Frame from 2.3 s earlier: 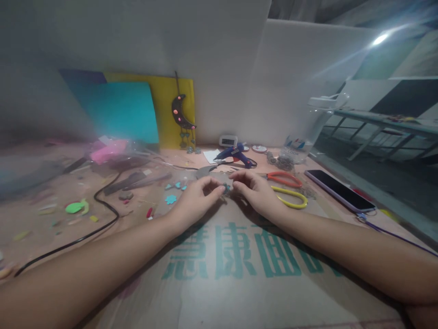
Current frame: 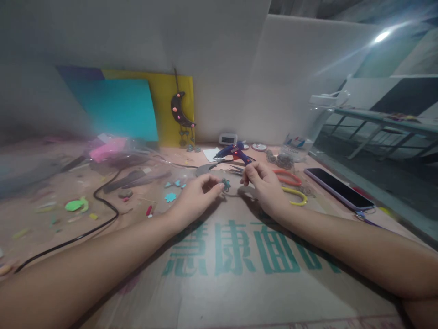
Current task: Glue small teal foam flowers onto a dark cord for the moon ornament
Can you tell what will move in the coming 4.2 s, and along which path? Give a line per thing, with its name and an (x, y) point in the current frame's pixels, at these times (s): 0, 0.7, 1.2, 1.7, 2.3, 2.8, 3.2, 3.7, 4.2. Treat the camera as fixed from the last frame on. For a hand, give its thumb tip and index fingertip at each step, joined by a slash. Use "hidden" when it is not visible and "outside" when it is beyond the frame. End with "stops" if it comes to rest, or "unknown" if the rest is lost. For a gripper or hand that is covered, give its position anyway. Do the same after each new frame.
yellow-handled scissors: (286, 192) (286, 192) (286, 192) (264, 180) (255, 183) stops
left hand: (224, 184)/(222, 188) (221, 182)/(219, 185) (219, 181)/(218, 184) (217, 180)/(217, 182) (216, 177)/(216, 179) (217, 180)/(219, 181) (217, 184)/(222, 181) stops
right hand: (245, 164)/(247, 176) (246, 168)/(242, 164) (272, 181)/(271, 181) (268, 186)/(261, 174) (254, 194)/(257, 178) (255, 192)/(257, 179) (254, 194)/(255, 178) stops

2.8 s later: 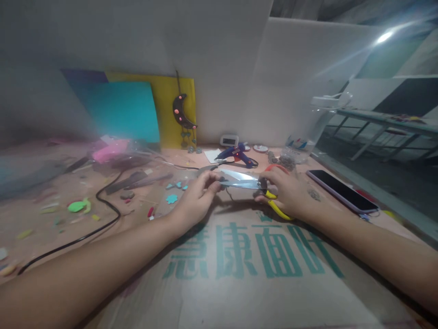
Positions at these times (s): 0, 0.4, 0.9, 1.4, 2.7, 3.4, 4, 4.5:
left hand: (219, 182)/(220, 183) (218, 186)/(224, 183) (220, 187)/(225, 182) (221, 187)/(225, 185) (223, 189)/(226, 187) (220, 181)/(219, 186) (221, 177)/(221, 181) (226, 189)/(225, 186)

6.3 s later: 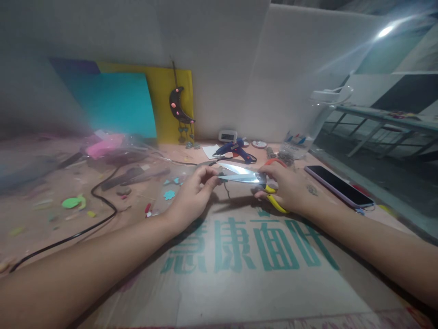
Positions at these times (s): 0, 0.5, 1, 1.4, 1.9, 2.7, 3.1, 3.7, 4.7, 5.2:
yellow-handled scissors: (260, 180) (259, 180) (257, 181) (258, 181) (257, 181) (263, 169) (259, 178) (257, 180) (257, 181) (259, 176)
right hand: (255, 191)/(258, 175) (253, 193)/(258, 173) (253, 193)/(257, 174) (253, 193)/(256, 175) (253, 193)/(256, 176) (255, 177)/(260, 166) (253, 191)/(257, 175) (251, 195)/(255, 177) (252, 196)/(255, 181) (254, 186)/(253, 170)

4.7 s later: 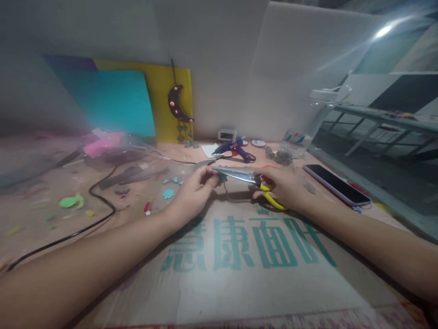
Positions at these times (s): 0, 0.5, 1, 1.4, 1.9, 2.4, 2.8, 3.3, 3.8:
teal foam flower on a dark cord: (222, 177) (224, 179) (227, 182) stops
yellow-handled scissors: (256, 180) (258, 175) (260, 179) (277, 185) stops
left hand: (218, 176)/(218, 179) (219, 178)/(219, 182) (222, 179)/(222, 183) (221, 178)/(221, 182) (222, 180)/(222, 184) (227, 183)/(226, 185) (225, 182)/(223, 188) stops
right hand: (251, 194)/(254, 180) (253, 184)/(252, 168) (264, 180)/(258, 176) (232, 179)/(229, 184) (229, 183)/(228, 184) (229, 183)/(230, 187) (230, 179)/(230, 185) unknown

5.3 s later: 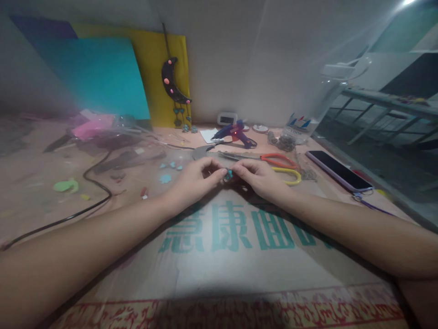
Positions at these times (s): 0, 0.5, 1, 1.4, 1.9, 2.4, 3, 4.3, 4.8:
teal foam flower on a dark cord: (229, 174) (226, 161) (225, 162) (225, 161) (227, 166) (227, 166) (227, 164) stops
dark blue hot glue gun: (233, 132) (233, 132) (233, 132) (233, 132) (233, 132) (231, 131) (268, 131) (266, 168) (266, 169)
left hand: (227, 171)/(224, 175) (221, 164)/(218, 164) (221, 164)/(218, 166) (220, 164)/(217, 164) (223, 167)/(220, 169) (223, 168)/(221, 170) (223, 165)/(219, 169) stops
right hand: (232, 165)/(232, 178) (228, 174)/(231, 166) (238, 161)/(233, 172) (230, 171)/(229, 167) (257, 138)/(260, 139) (235, 143)/(236, 137) (256, 145)/(252, 149) (253, 176)/(261, 178) (252, 177)/(263, 178)

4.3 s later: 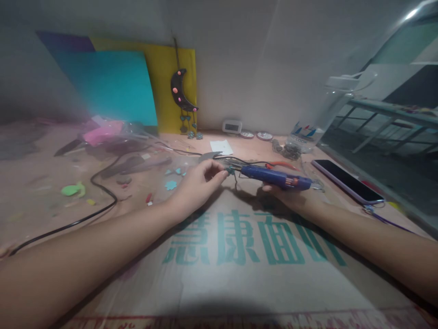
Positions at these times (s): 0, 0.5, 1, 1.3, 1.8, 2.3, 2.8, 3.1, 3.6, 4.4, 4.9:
dark blue hot glue gun: (274, 177) (274, 179) (274, 179) (274, 178) (275, 177) (274, 178) (275, 178) (275, 178) (292, 154) (239, 136) (239, 137)
right hand: (259, 185)/(267, 187) (258, 186)/(269, 187) (260, 186)/(272, 188) (259, 184)/(271, 187) (259, 183)/(273, 188) (259, 184)/(271, 187) (260, 182)/(269, 178) (261, 184)/(269, 186) (280, 160)/(272, 174) (239, 140)/(241, 143) (248, 152)/(254, 151)

